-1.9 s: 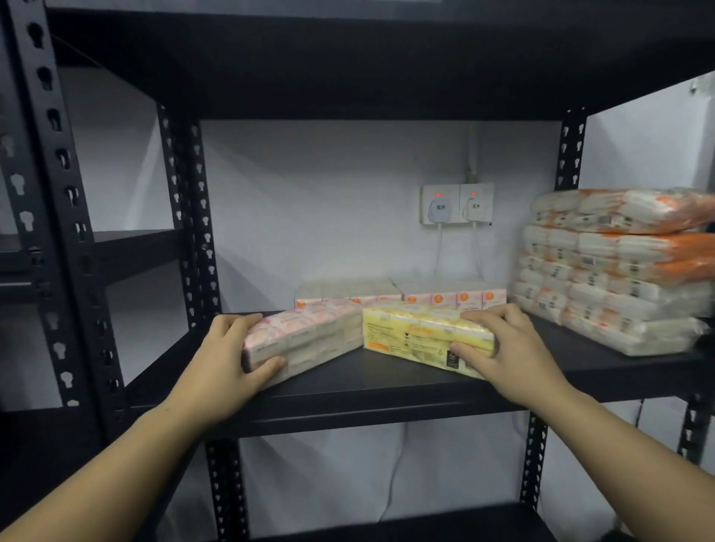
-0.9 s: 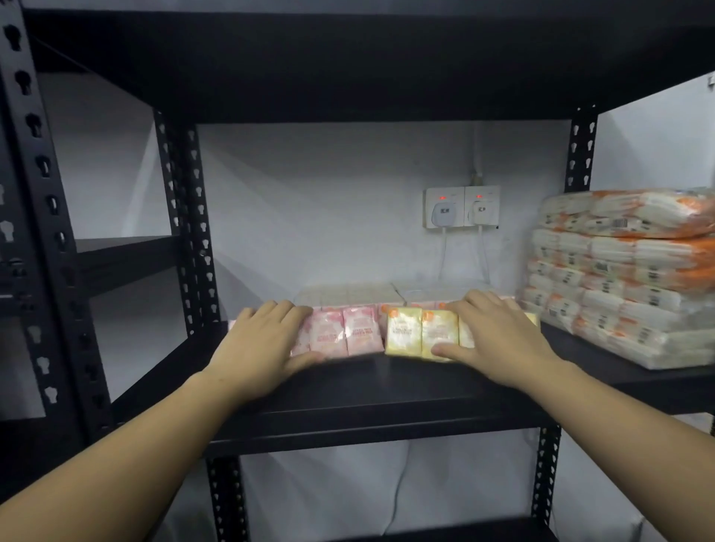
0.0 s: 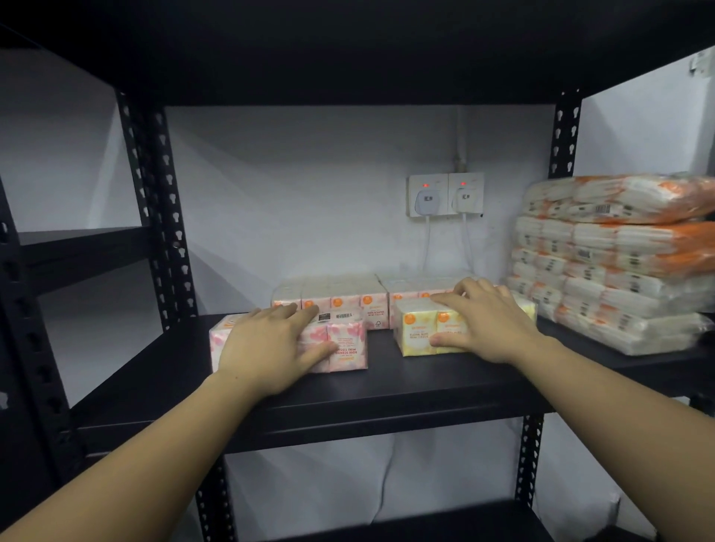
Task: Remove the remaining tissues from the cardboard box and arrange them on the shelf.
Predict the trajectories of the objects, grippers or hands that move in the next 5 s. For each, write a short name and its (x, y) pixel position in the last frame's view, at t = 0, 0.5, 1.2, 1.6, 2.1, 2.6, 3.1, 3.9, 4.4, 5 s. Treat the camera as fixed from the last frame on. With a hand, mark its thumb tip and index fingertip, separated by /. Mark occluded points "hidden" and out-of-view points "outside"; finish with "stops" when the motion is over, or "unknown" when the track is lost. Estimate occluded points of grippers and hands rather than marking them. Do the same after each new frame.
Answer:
pink tissue multipack: (289, 343) (290, 343) (298, 343) (293, 312) (313, 317) (315, 334) (318, 344) (328, 326) (329, 325) (341, 320)
yellow tissue multipack: (466, 325) (462, 319) (459, 321) (459, 321) (459, 321) (459, 321) (459, 321) (459, 319) (458, 319) (459, 308)
left hand: (332, 343)/(314, 307) (332, 341)/(314, 302) (249, 323)/(236, 338) (243, 253)/(240, 262) (240, 312)/(256, 286) (241, 324)/(239, 332) (270, 346)/(244, 302) (350, 332)/(342, 293) (351, 331)/(339, 291) (329, 440)/(306, 365)
right hand: (430, 337)/(432, 295) (415, 327)/(425, 287) (338, 320)/(353, 305) (325, 331)/(340, 320) (349, 314)/(365, 306) (357, 319)/(371, 309) (361, 340)/(374, 312) (436, 319)/(435, 293) (432, 315)/(431, 287) (365, 431)/(376, 364)

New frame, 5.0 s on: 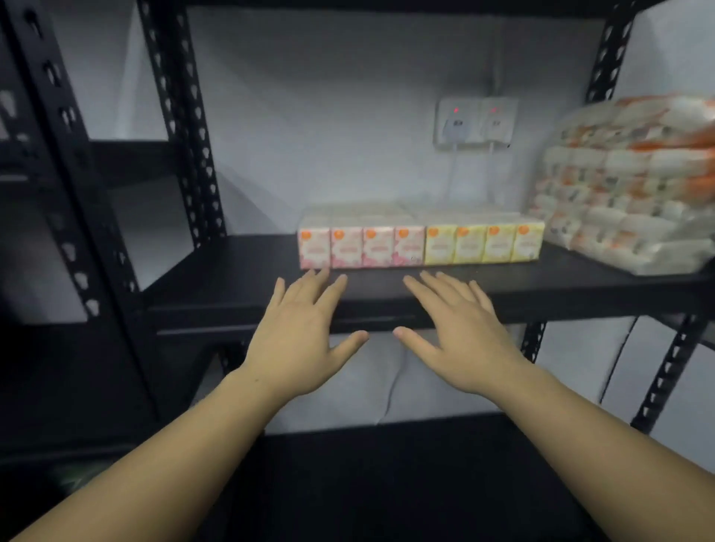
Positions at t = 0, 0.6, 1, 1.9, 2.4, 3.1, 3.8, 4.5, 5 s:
yellow tissue multipack: hidden outside outside outside outside outside (301, 502) (297, 279) (311, 276)
blue tissue multipack: hidden outside outside outside outside outside (398, 509) (478, 279) (479, 260)
left hand: (368, 328)/(344, 271) outside/(312, 528) outside outside outside outside (302, 508)/(276, 444) (315, 275)/(314, 228) (326, 265)/(344, 238)
right hand: (398, 323)/(407, 272) outside/(386, 528) outside outside outside outside (424, 497)/(423, 494) (499, 258)/(494, 255) (488, 245)/(490, 244)

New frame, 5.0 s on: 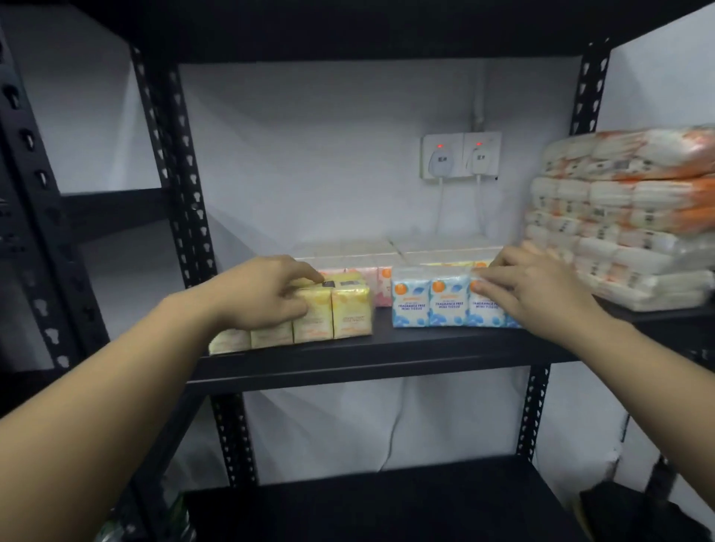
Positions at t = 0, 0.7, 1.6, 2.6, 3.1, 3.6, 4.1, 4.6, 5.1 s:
yellow tissue multipack: (290, 316) (300, 305) (306, 303) (355, 300) (363, 288) (367, 275) (350, 301) (349, 310) (349, 300)
blue tissue multipack: (464, 296) (489, 295) (496, 291) (504, 289) (504, 289) (504, 289) (504, 289) (491, 287) (492, 287)
left hand: (305, 305)/(325, 276) (361, 308)/(357, 260) (361, 314)/(357, 269) (351, 318)/(322, 224) (352, 356)/(345, 242) (262, 259)/(275, 237) (297, 320)/(291, 279) (344, 324)/(337, 264) (347, 306)/(350, 257)
right hand: (474, 280)/(478, 278) (459, 301)/(460, 269) (454, 295)/(459, 253) (346, 314)/(387, 217) (396, 236)/(405, 211) (392, 286)/(428, 253) (389, 313)/(423, 273) (414, 309)/(437, 255) (441, 307)/(451, 254)

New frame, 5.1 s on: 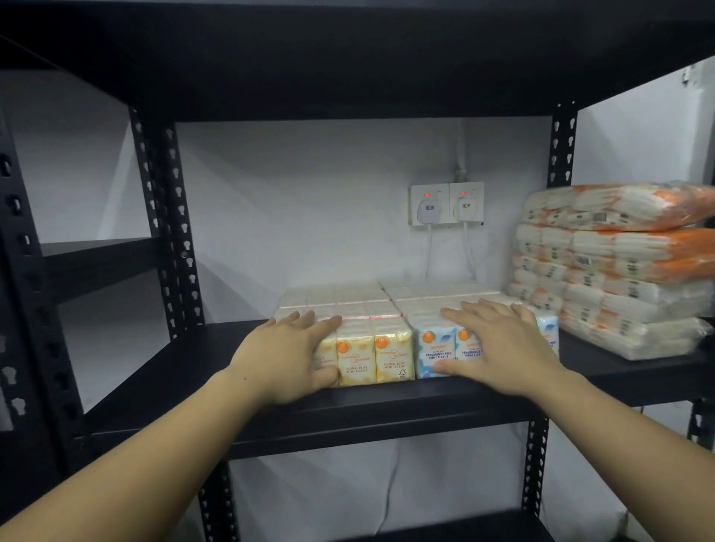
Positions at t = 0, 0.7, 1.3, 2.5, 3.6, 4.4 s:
left hand: (339, 363)/(341, 310) (330, 361)/(292, 304) (341, 355)/(313, 321) (319, 309)/(301, 292) (312, 313)/(306, 293) (317, 305)/(319, 299)
right hand: (436, 362)/(442, 305) (437, 361)/(448, 306) (444, 354)/(452, 312) (370, 333)/(376, 304) (356, 331)/(360, 303) (397, 298)/(416, 282)

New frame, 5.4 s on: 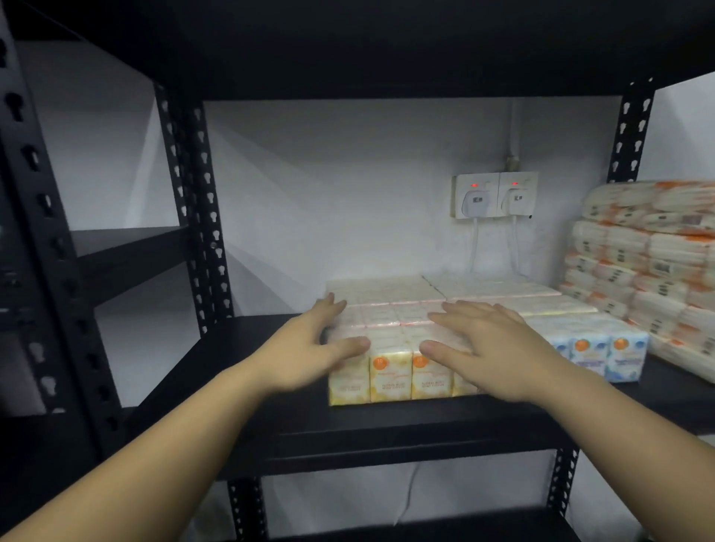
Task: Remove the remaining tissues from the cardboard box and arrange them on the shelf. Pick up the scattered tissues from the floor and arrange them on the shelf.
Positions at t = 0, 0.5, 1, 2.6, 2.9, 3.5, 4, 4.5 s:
left hand: (371, 339)/(346, 294) outside/(358, 441) outside unknown
right hand: (429, 340)/(426, 309) outside/(416, 455) outside unknown

